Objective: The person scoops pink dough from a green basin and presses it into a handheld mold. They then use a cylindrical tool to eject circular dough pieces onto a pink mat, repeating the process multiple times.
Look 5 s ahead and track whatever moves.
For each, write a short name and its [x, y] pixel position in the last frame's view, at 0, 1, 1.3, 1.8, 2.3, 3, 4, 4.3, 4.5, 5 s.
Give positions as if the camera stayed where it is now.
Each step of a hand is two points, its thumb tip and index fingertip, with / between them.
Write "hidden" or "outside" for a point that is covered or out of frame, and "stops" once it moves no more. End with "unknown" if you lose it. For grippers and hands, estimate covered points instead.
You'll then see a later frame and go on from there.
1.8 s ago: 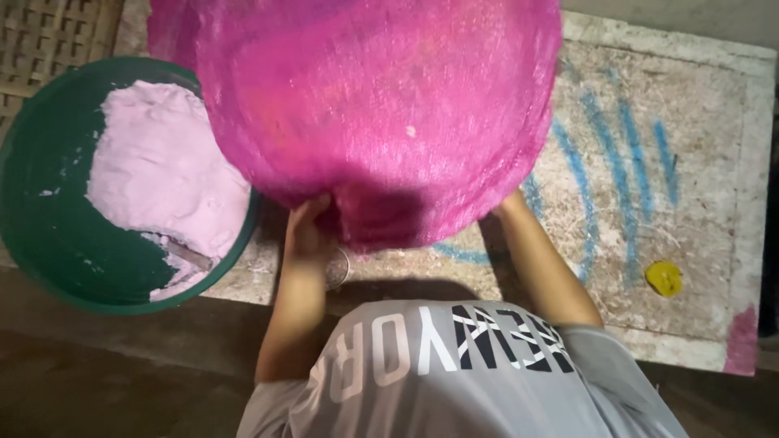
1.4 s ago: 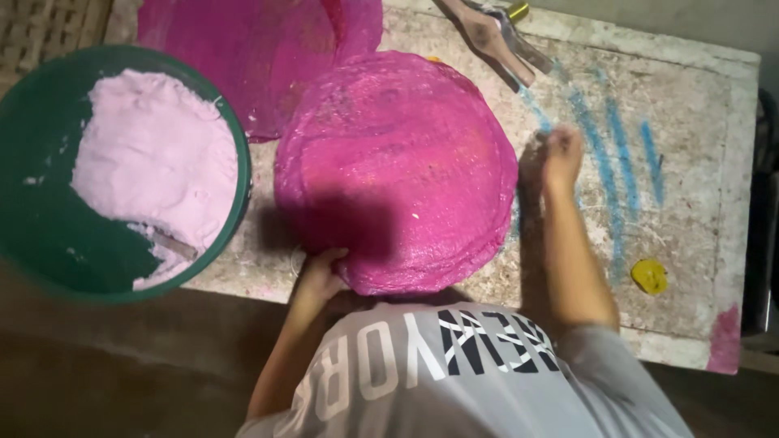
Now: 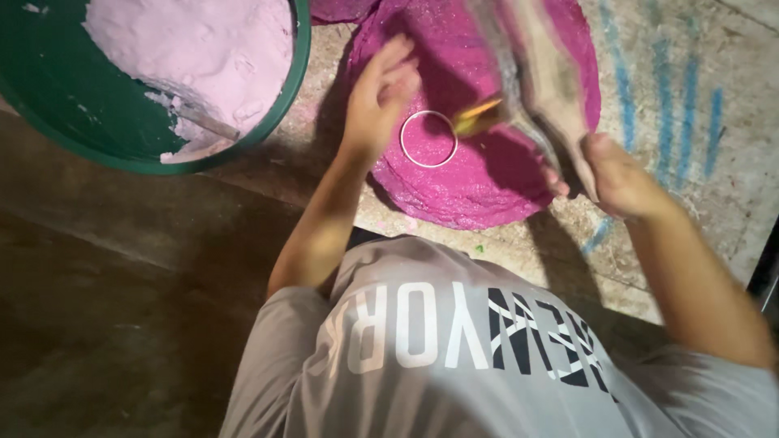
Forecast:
wooden press half with brass barrel: [509, 103] [434, 123] [424, 113] [502, 103] [616, 127] [641, 156] [611, 131] [306, 177] [171, 337] outside
wooden press half with white plunger: [550, 79] [454, 98] [440, 87] [525, 79] [647, 130] [673, 166] [638, 129] [386, 175] [212, 377] outside
white ring mold: [428, 139] [428, 139] [428, 139] [428, 139] [424, 124] [425, 128] [403, 130] [400, 129] [398, 129] [394, 128]
left hand: [400, 69]/[408, 52] [320, 38]/[351, 61] [302, 13]/[335, 44] [382, 75]/[393, 68] [412, 162]/[416, 156] [411, 162]/[413, 160] [388, 151]/[416, 119] [358, 204]/[408, 165] [261, 313]/[307, 284] outside/[27, 209]
right hand: [596, 132]/[540, 159] [491, 104]/[513, 138] [478, 100]/[491, 120] [573, 91]/[574, 138] [671, 180]/[597, 186] [681, 216]/[605, 212] [640, 187]/[572, 179] [427, 231]/[467, 171] [313, 320]/[304, 224] [119, 301]/[149, 262]

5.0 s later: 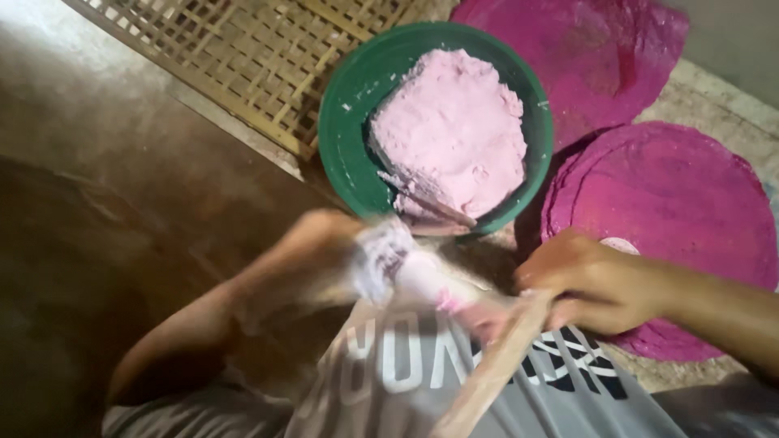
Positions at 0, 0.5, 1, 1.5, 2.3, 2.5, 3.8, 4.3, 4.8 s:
wooden press half with brass barrel: [380, 258] [319, 148] [337, 145] [334, 146] [375, 135] [362, 138] [355, 133] [388, 182] [373, 174]
wooden press half with white plunger: [511, 347] [355, 82] [343, 82] [342, 80] [392, 79] [381, 88] hidden [425, 118] [416, 106]
dough-covered knife: [436, 207] [436, 207] [429, 193] [423, 181] [465, 182] [463, 193] [479, 165] [449, 166] [448, 134]
left hand: [384, 249]/[391, 251] [369, 168]/[374, 165] [365, 139]/[352, 127] [362, 142]/[349, 125] [400, 137]/[371, 106] [390, 139]/[359, 109] [384, 128]/[356, 123] [402, 176]/[383, 136] [381, 156]/[374, 129]
right hand: [529, 322]/[527, 303] [452, 153]/[454, 124] [433, 171]/[425, 159] [460, 211]/[436, 194] [511, 182]/[488, 167] [493, 200]/[475, 194] [521, 185]/[498, 165] [510, 170]/[483, 159] [529, 161]/[499, 148]

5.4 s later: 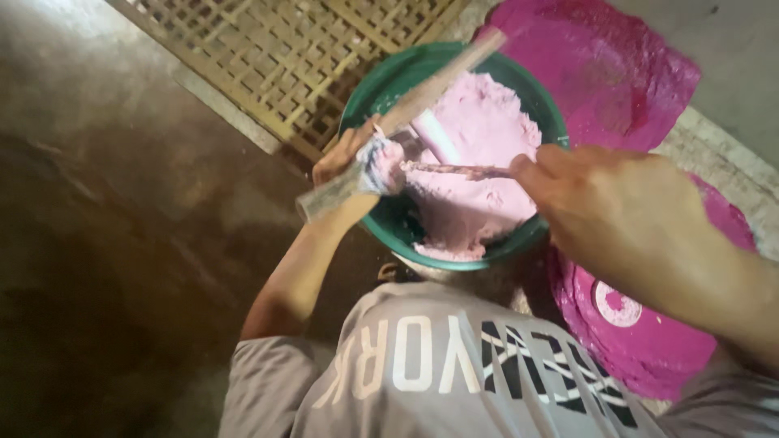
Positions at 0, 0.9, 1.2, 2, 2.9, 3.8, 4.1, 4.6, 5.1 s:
wooden press half with brass barrel: [380, 167] [391, 118] [402, 117] [441, 158] [673, 299] [668, 318] [674, 305] [746, 316] outside
wooden press half with white plunger: [416, 103] [408, 30] [413, 33] [527, 83] [753, 321] [718, 325] [727, 317] outside outside
dough-covered knife: [469, 172] [469, 196] [435, 178] [526, 239] stops
left hand: [400, 168]/[394, 136] [418, 122]/[404, 83] [415, 119]/[396, 61] [453, 187]/[466, 173] [695, 351]/[693, 324] [647, 203]/[658, 226] [650, 198]/[672, 222] [617, 323]/[666, 282] [610, 330]/[647, 309]
right hand: [541, 197]/[527, 181] [483, 202]/[474, 168] [457, 208]/[455, 176] [540, 202]/[532, 142] outside [748, 359]/[700, 392] [762, 355]/[709, 379] outside/[749, 371] outside

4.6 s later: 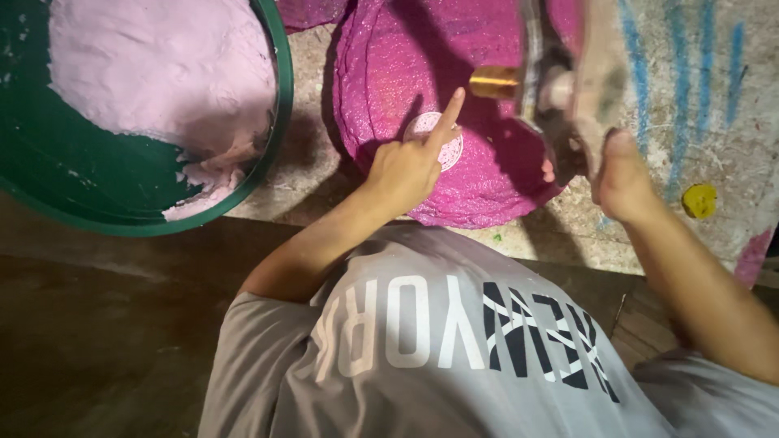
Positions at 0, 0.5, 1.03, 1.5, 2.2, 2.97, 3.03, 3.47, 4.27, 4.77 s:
wooden press half with brass barrel: [532, 85] [616, 123] [629, 125] [616, 116] [422, 99] [408, 68] [406, 73] [431, 67] [537, 28] [653, 105]
wooden press half with white plunger: [596, 85] [682, 157] [699, 159] [688, 142] [454, 66] [434, 37] [428, 40] [452, 33] [594, 32] [691, 120]
white ring mold: [435, 141] [431, 148] [432, 145] [412, 88] [410, 92] [410, 92] [410, 92] [410, 92] [417, 89] [426, 83]
left hand: [431, 162]/[445, 95] [427, 174]/[443, 135] [431, 180]/[402, 94] [408, 102]/[388, 39] outside unknown
right hand: [618, 134]/[556, 139] [682, 200]/[588, 160] [685, 206]/[600, 165] [679, 196]/[589, 160] [499, 81]/[508, 128] [467, 58]/[482, 92] [465, 61]/[476, 97] [484, 52]/[509, 101] [615, 113]/[550, 103] [687, 164]/[599, 147]

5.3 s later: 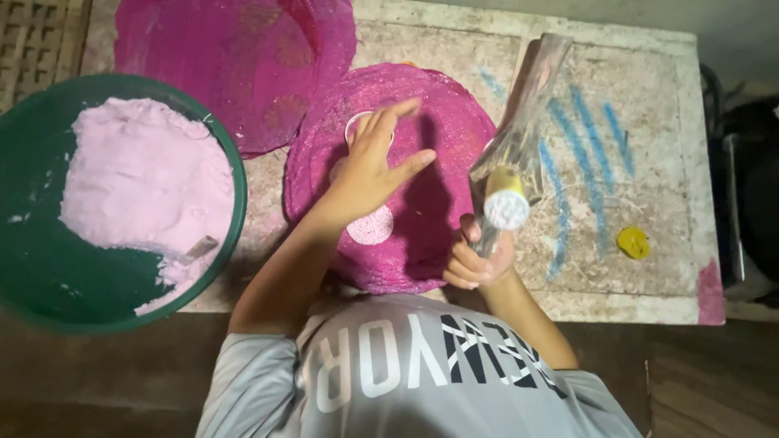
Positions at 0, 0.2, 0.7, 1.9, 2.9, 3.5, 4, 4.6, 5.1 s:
wooden press half with brass barrel: [509, 164] [499, 174] [347, 186] [46, 328] [97, 282] [51, 300] [41, 310] [39, 319] [52, 318]
wooden press half with white plunger: [526, 91] [513, 81] [317, 58] [164, 272] [126, 191] [25, 208] outside outside outside
dough-covered knife: [197, 249] [197, 249] [197, 249] [197, 249] [197, 249] [197, 249] [206, 245] [216, 240] [243, 283]
left hand: [433, 159]/[414, 100] [386, 205]/[392, 145] [115, 342]/[128, 235] [64, 366]/[99, 313] [140, 300]/[146, 288] [104, 300]/[88, 285] [93, 302]/[66, 287] [62, 286]/[46, 282] [68, 285]/[44, 274]
right hand: [494, 215]/[479, 242] [486, 255]/[474, 264] [354, 208]/[333, 269] [174, 213]/[166, 221] [167, 239]/[90, 277] [127, 236]/[103, 231] [74, 282]/[14, 267] [249, 230]/[265, 219] [291, 285]/[260, 258]

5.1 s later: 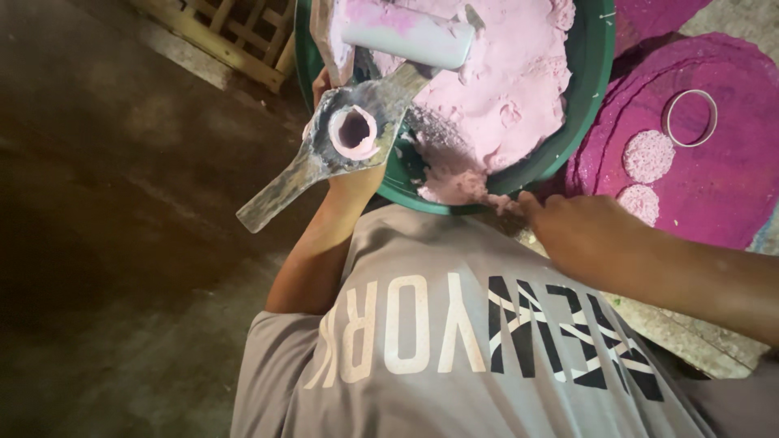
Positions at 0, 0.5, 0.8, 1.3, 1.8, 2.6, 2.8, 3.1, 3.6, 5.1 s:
wooden press half with brass barrel: [353, 130] [337, 91] [411, 130] [365, 87] [350, 78] [412, 84] [366, 60] [369, 29] [372, 9] [628, 268]
wooden press half with white plunger: [341, 24] outside [482, 45] outside outside [487, 4] outside outside outside [737, 313]
dough-covered knife: [502, 203] [525, 162] [525, 118] [514, 100] [517, 54] [583, 118] [502, 85] [439, 86] [439, 82] [516, 163]
left hand: [386, 109]/[375, 86] [368, 80]/[351, 44] [432, 122]/[433, 77] [424, 94]/[405, 38] [394, 78]/[371, 22] [434, 104]/[425, 31] [404, 74]/[393, 31] [397, 22]/outside [389, 11]/outside [662, 312]/[629, 300]
right hand: [556, 235]/[525, 190] [557, 188]/[532, 152] [573, 127]/[563, 103] [620, 134]/[597, 114] [636, 103]/[624, 85] [482, 119]/[476, 98] [559, 125]/[542, 100] [468, 124]/[459, 71] [463, 123]/[461, 87] [707, 320]/outside

